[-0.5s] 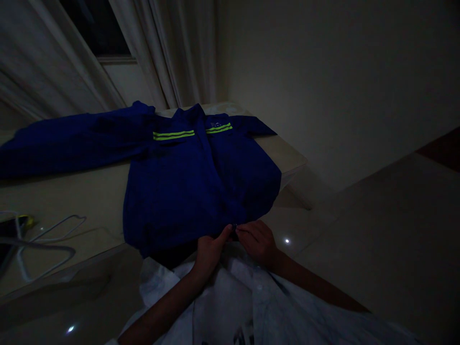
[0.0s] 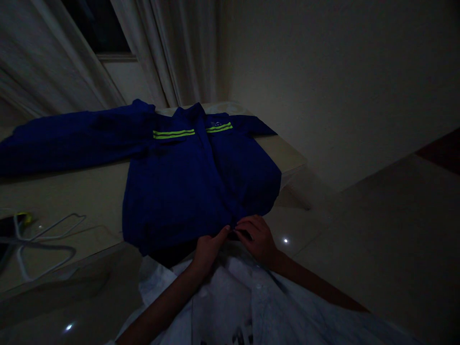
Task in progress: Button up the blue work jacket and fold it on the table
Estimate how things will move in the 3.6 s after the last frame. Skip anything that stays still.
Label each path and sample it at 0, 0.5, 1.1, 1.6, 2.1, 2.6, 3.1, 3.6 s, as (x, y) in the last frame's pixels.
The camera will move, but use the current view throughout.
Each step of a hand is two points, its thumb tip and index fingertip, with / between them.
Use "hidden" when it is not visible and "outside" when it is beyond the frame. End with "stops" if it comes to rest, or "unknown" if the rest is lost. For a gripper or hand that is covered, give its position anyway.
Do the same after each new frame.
left hand: (229, 225)/(226, 236) (228, 228)/(221, 243) (233, 229)/(233, 232) (231, 226)/(233, 229) (231, 229)/(233, 232) (229, 227)/(232, 235) stops
right hand: (236, 230)/(235, 229) (235, 229)/(235, 229) (236, 221)/(236, 220) (235, 223)/(236, 221) (233, 221)/(235, 221) (235, 222)/(235, 222) (234, 224)/(237, 226) (235, 214)/(237, 217)

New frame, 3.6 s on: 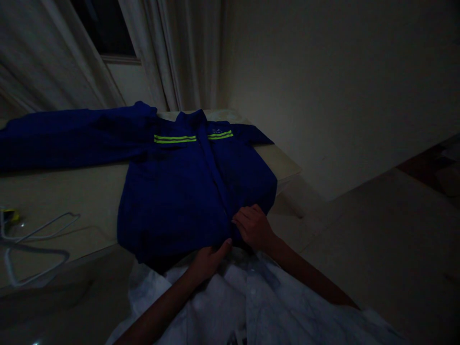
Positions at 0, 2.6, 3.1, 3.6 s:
blue work jacket with neon stripes: (199, 180) (205, 173) (204, 174) (206, 169)
left hand: (231, 236)/(229, 242) (92, 179)/(88, 174) unknown
right hand: (233, 219)/(235, 222) (199, 117)/(200, 114) (194, 130)/(193, 124) (210, 135)/(206, 134)

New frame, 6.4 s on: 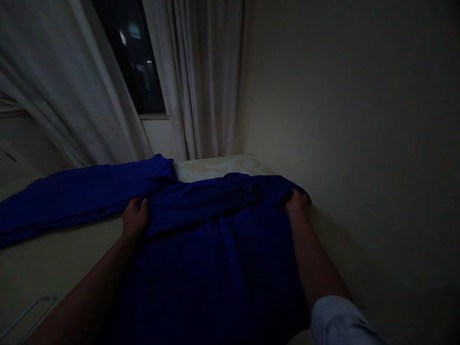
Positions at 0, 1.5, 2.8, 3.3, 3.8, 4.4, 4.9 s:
blue work jacket with neon stripes: (219, 247) (196, 229) hidden (152, 267) (245, 234) (263, 207) (260, 185)
left hand: (146, 199)/(143, 198) (147, 173)/(136, 166) outside (98, 243)/(81, 232) outside (153, 241)/(156, 231) (156, 224)/(158, 215)

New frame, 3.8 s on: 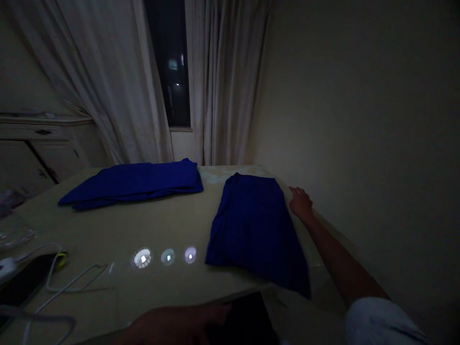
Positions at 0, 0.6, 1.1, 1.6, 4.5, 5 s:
blue work jacket with neon stripes: (255, 222) (271, 199) (267, 176) stops
blue work jacket with neon stripes: (135, 182) (135, 182) (135, 182) (150, 177) (211, 243) (209, 245)
left hand: outside/(225, 308) (187, 218)/(188, 213) (188, 208)/(189, 202) (178, 182)/(177, 185) (169, 275)/(172, 249) (169, 274)/(172, 249)
right hand: (288, 199)/(284, 191) (249, 220)/(247, 210) (236, 214)/(230, 203) (227, 226)/(225, 213) (184, 137)/(188, 132) (208, 192)/(207, 193)

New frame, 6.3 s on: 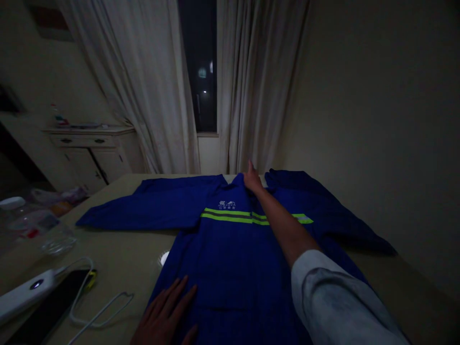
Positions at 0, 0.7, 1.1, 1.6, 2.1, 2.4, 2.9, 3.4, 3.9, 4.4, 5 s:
blue work jacket with neon stripes: (252, 273) (254, 283) (254, 283) (254, 288) (253, 278) (256, 276) (258, 281) (255, 284) stops
left hand: (189, 320)/(197, 287) (192, 323)/(196, 286) (193, 321)/(194, 285) (191, 320)/(195, 284) (246, 241)/(245, 242) (253, 234)/(256, 229) (252, 239)/(250, 239) (254, 239)/(258, 236) stops
right hand: (244, 177)/(244, 169) (253, 215)/(255, 214) outside/(251, 344) (251, 258)/(260, 249) (259, 240)/(257, 239) (262, 234)/(258, 234) (265, 231)/(264, 232) (260, 239)/(259, 239) stops

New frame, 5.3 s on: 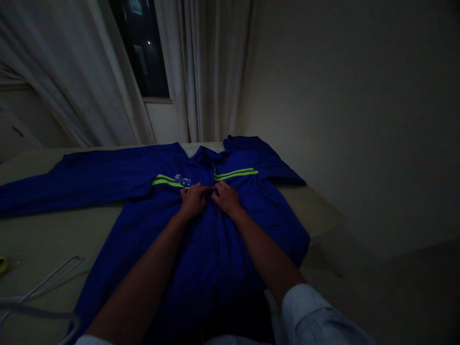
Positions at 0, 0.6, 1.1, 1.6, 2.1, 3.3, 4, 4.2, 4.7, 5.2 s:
blue work jacket with neon stripes: (210, 225) (209, 227) (209, 226) (209, 226) (210, 226) (214, 232) stops
left hand: (206, 192)/(211, 190) (207, 192)/(211, 190) (207, 193)/(212, 191) (206, 193)/(212, 192) (203, 194)/(208, 189) (217, 209)/(215, 212) (216, 212)/(212, 216) (218, 210)/(213, 216) (217, 212)/(211, 219) (216, 213)/(217, 215)
right hand: (214, 192)/(212, 191) (212, 193)/(212, 192) (214, 192)/(213, 189) (212, 193)/(213, 192) (224, 187)/(223, 182) (221, 217)/(221, 217) stops

